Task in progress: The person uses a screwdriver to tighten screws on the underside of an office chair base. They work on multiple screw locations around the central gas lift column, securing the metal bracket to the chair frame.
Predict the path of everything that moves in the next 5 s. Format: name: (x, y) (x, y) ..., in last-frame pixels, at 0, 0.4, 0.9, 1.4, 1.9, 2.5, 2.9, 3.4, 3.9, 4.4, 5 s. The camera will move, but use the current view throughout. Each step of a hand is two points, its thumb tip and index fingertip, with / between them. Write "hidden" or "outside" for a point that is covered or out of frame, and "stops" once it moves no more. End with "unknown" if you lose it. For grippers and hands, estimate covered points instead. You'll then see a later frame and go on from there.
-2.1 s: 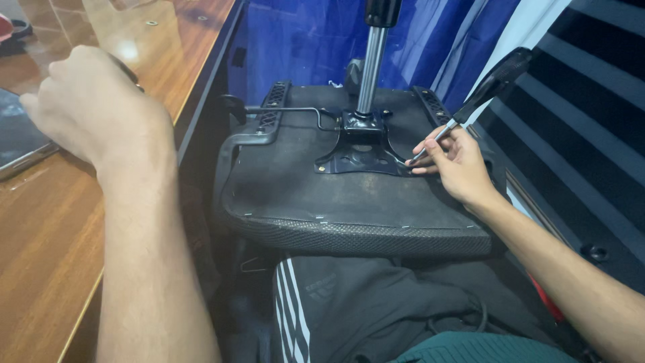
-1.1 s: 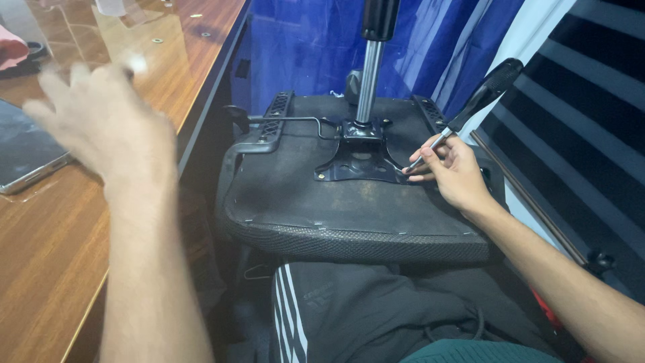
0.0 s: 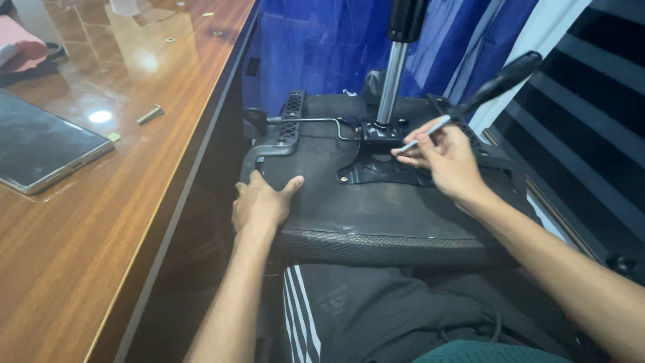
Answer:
black-handled screwdriver: (466, 105) (396, 113) (388, 119) (373, 115) (370, 110) (360, 104) (365, 106) (365, 109) (346, 106) (359, 106) (365, 69)
left hand: (303, 178)/(252, 173) (302, 180)/(257, 168) (326, 178)/(332, 165) (361, 141)/(358, 115) (370, 123)/(364, 106) (365, 107)/(360, 88) (366, 113)/(363, 97) (367, 117)/(356, 101) (356, 113)/(348, 101) (373, 108)/(351, 90) (382, 47)/(381, 55)
right hand: (421, 133)/(416, 136) (363, 144)/(361, 145) (358, 154)/(356, 152) (356, 159)/(353, 150) (356, 160)/(355, 158) (351, 154)/(347, 152) (354, 158)/(352, 158) (356, 162)/(356, 162) (351, 164)/(347, 159) (351, 163)/(352, 161) (340, 154)/(342, 155)

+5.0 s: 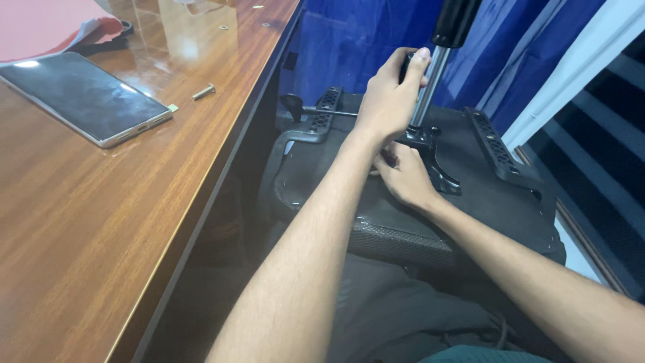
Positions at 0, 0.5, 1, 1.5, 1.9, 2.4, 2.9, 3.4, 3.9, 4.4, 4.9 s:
black-handled screwdriver: (405, 71) (411, 68) (426, 76) (416, 72) (408, 68) (399, 64) (398, 112) (385, 89) (393, 91) stops
left hand: (427, 50)/(423, 58) (414, 43)/(427, 34) (428, 50)/(429, 84) (438, 46)/(430, 82) (429, 50)/(428, 83) (417, 44)/(416, 60) (413, 93)/(419, 62) (403, 91)/(389, 54) (421, 94)/(390, 59) (403, 96)/(396, 62) (408, 96)/(400, 64)
right hand: (371, 152)/(371, 153) (372, 154)/(370, 151) (370, 159)/(368, 151) (368, 163)/(376, 162) (366, 171)/(368, 165) (374, 153)/(373, 145) (371, 153)/(367, 155) (369, 156)/(361, 155) (377, 156)/(375, 142) stops

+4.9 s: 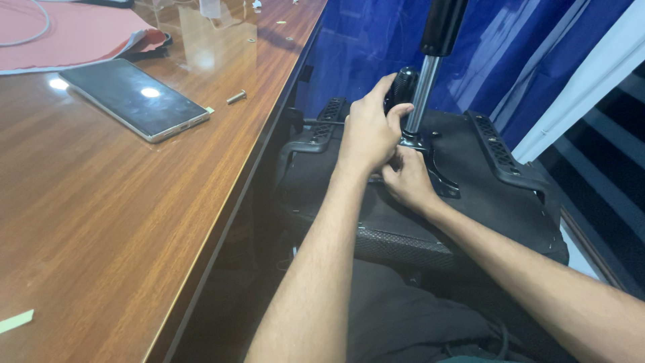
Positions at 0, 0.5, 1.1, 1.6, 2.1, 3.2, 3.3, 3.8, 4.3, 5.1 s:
black-handled screwdriver: (396, 101) (396, 100) (389, 115) (400, 123) (560, 114) (607, 142) (608, 141) (621, 140) (603, 137) (589, 128)
left hand: (409, 104)/(401, 74) (411, 103)/(388, 74) (386, 125)/(370, 114) (370, 180)/(361, 161) (375, 185)/(363, 164) (447, 174)/(450, 150) (501, 178)/(500, 153) (512, 192)/(516, 172) (510, 197)/(523, 173) (509, 195)/(511, 172)
right hand: (384, 163)/(379, 162) (375, 161)/(379, 159) (379, 156)/(372, 148) (378, 157)/(376, 155) (522, 138)/(518, 139) (566, 160)/(568, 164) (568, 161)/(570, 164) (565, 158)/(566, 160) (557, 155)/(553, 159) (545, 153)/(543, 155)

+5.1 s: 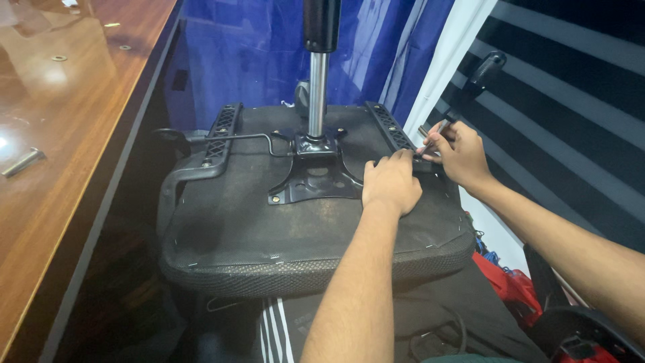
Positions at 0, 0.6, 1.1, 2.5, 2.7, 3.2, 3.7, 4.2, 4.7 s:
black-handled screwdriver: (460, 105) (448, 99) (439, 82) (439, 93) (439, 94) (441, 91) (435, 95) (427, 100) (426, 98)
left hand: (410, 180)/(407, 156) (415, 163)/(407, 150) (442, 96)/(427, 71) (442, 110)/(434, 92) (449, 109)/(431, 93) (440, 102)/(434, 82) (442, 110)/(430, 92) (444, 113)/(418, 96) (441, 110)/(419, 100)
right hand: (431, 134)/(430, 135) (426, 134)/(424, 133) (423, 137)/(420, 135) (428, 146)/(425, 142) (429, 148)/(425, 148) (428, 144)/(422, 144) (427, 146)/(419, 148) (423, 148)/(417, 151) (448, 50)/(445, 40)

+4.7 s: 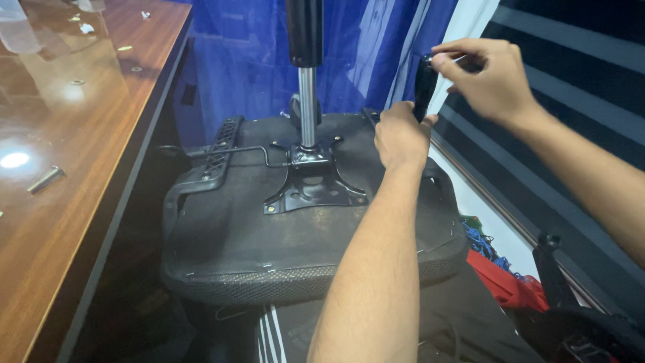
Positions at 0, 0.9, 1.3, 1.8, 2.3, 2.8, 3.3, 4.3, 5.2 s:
black-handled screwdriver: (420, 107) (433, 99) (431, 99) (439, 110) (445, 111) (438, 109) (437, 107) (435, 107) (449, 110)
left hand: (436, 118)/(415, 109) (433, 112)/(430, 100) (435, 113)/(432, 99) (434, 133)/(415, 111) (407, 180)/(409, 159) stops
right hand: (438, 61)/(435, 52) (434, 69)/(433, 62) (431, 71)/(425, 62) (464, 59)/(451, 56) (459, 70)/(461, 54) (441, 76)/(455, 48) (443, 73)/(447, 53) (419, 116)/(423, 116) (445, 111)/(446, 97)

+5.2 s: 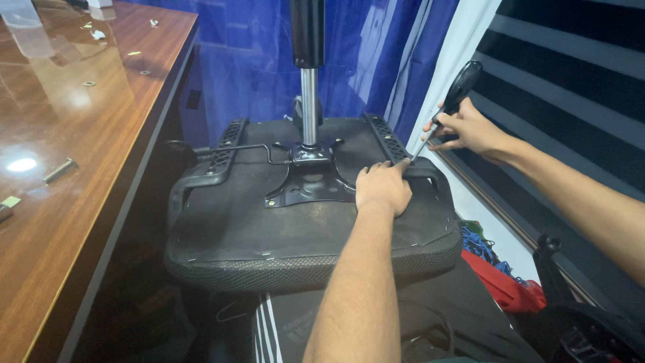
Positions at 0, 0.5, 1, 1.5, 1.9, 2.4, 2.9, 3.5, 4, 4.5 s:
black-handled screwdriver: (444, 113) (433, 109) (425, 109) (433, 111) stops
right hand: (440, 114)/(442, 101) (422, 117)/(426, 115) (419, 121)/(414, 119) (421, 110)/(420, 121) (421, 113)/(428, 113) (432, 115)/(429, 108) (424, 108)/(425, 112) (418, 115)/(425, 116) (435, 113)/(426, 101) (422, 106)/(423, 113)

